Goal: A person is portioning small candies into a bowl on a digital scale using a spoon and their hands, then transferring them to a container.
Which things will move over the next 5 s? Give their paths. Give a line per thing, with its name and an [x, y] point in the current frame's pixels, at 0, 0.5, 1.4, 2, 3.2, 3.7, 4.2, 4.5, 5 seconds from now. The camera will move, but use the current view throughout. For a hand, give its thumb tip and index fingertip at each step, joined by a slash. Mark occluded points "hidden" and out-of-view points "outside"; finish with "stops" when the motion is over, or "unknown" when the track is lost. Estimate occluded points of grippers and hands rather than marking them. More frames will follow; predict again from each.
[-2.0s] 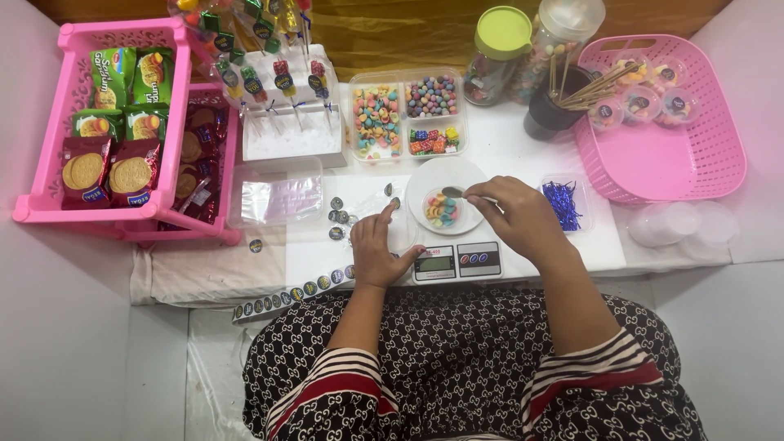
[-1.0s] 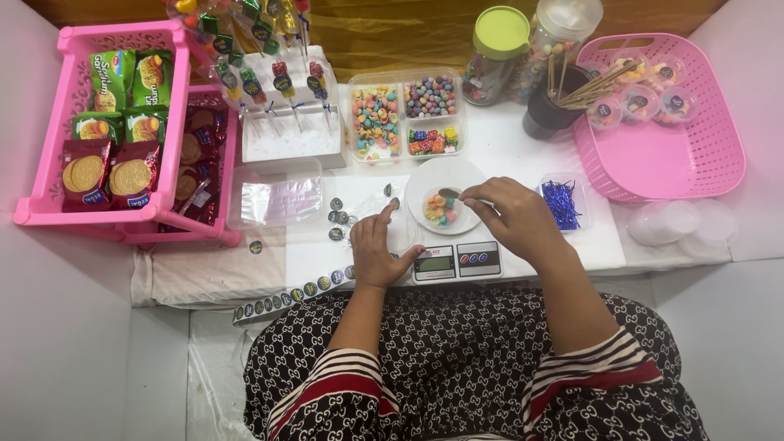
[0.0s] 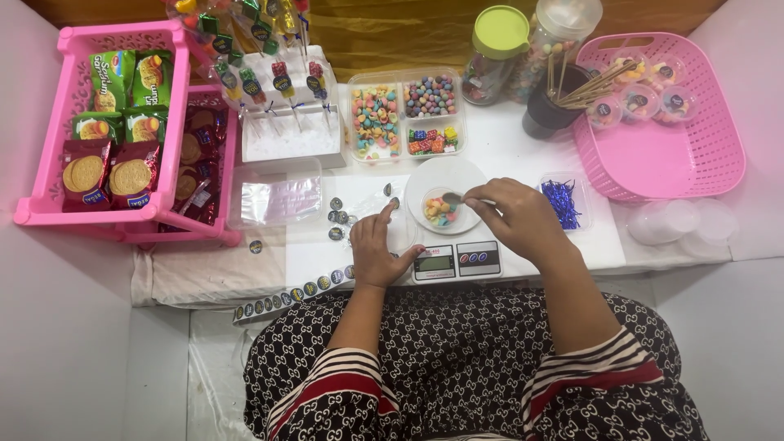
small metal spoon: [468, 200] [460, 205] [388, 130] [386, 136] [474, 169] [472, 195] [477, 198] [466, 203] [466, 204]
right hand: [471, 198]/[468, 197] [463, 203]/[462, 203] [385, 135]/[383, 132] [398, 127]/[390, 129] [496, 152]/[485, 157] [476, 190]/[472, 191] [482, 194]/[479, 194] [467, 206]/[464, 203] [470, 206]/[468, 205]

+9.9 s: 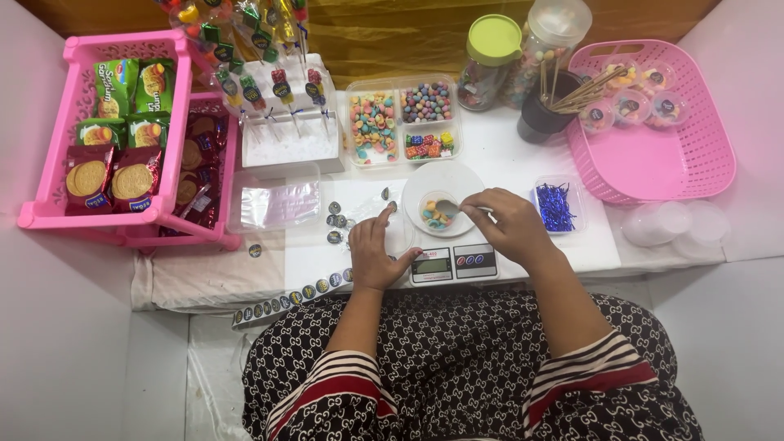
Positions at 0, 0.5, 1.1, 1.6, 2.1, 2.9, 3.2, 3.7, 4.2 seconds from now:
small metal spoon: [463, 208] [457, 177] [377, 100] [379, 120] [379, 105] [373, 123] [380, 94] [378, 114] [377, 144]
right hand: [467, 206]/[464, 207] [464, 170]/[458, 173] [382, 113]/[371, 105] [385, 127]/[382, 131] [388, 117]/[381, 112] [380, 131]/[375, 129] [385, 103]/[381, 99] [387, 125]/[377, 119] [385, 149]/[377, 146]

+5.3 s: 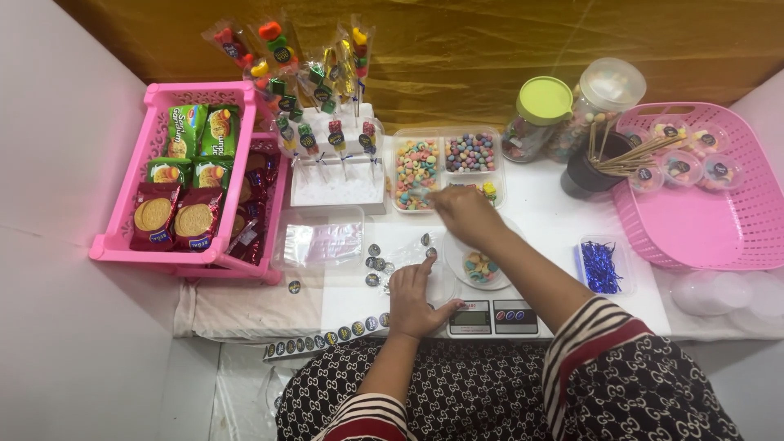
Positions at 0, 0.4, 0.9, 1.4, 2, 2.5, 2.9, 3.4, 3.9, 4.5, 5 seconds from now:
small metal spoon: [430, 194] [432, 183] [429, 196] [423, 194] [441, 186] [441, 186] [436, 189] [443, 191] [440, 185] [446, 184] [452, 189]
right hand: [438, 203]/[429, 202] [441, 191]/[433, 184] [438, 200]/[430, 196] [432, 199]/[425, 193] [448, 185]/[444, 182] [448, 185]/[443, 183] [443, 184]/[436, 184] [458, 184]/[450, 185] [447, 184]/[443, 184] [460, 180]/[452, 178] [466, 184]/[459, 184]

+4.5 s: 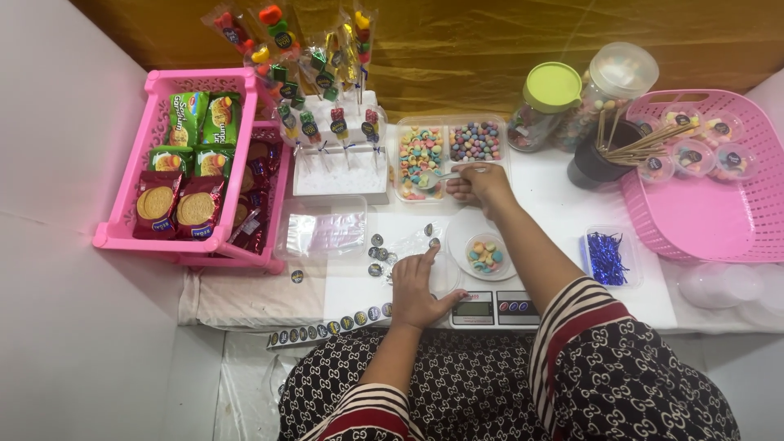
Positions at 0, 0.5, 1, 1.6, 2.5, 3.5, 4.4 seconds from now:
small metal spoon: [450, 175] [455, 180] [480, 196] [523, 251] [522, 248] [438, 181] [446, 183]
right hand: [464, 171]/[456, 170] [471, 176]/[463, 176] [506, 190]/[497, 191] [537, 253]/[532, 246] [535, 255]/[528, 246] [437, 184]/[434, 181] [462, 178]/[461, 178]

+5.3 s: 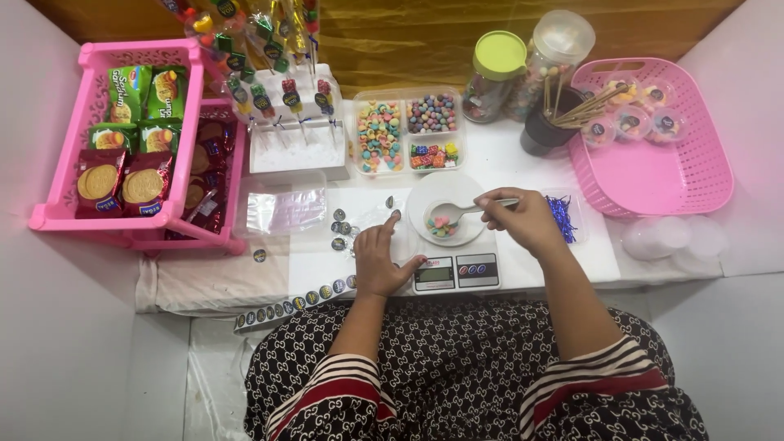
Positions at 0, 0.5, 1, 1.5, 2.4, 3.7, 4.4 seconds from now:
small metal spoon: [473, 208] [469, 203] [477, 207] [469, 208] [466, 219] [398, 154] [408, 149]
right hand: [482, 205]/[482, 203] [481, 209]/[477, 202] [490, 208]/[485, 204] [479, 209]/[475, 204] [476, 221]/[471, 214] [403, 156]/[399, 152] [423, 144]/[418, 144]

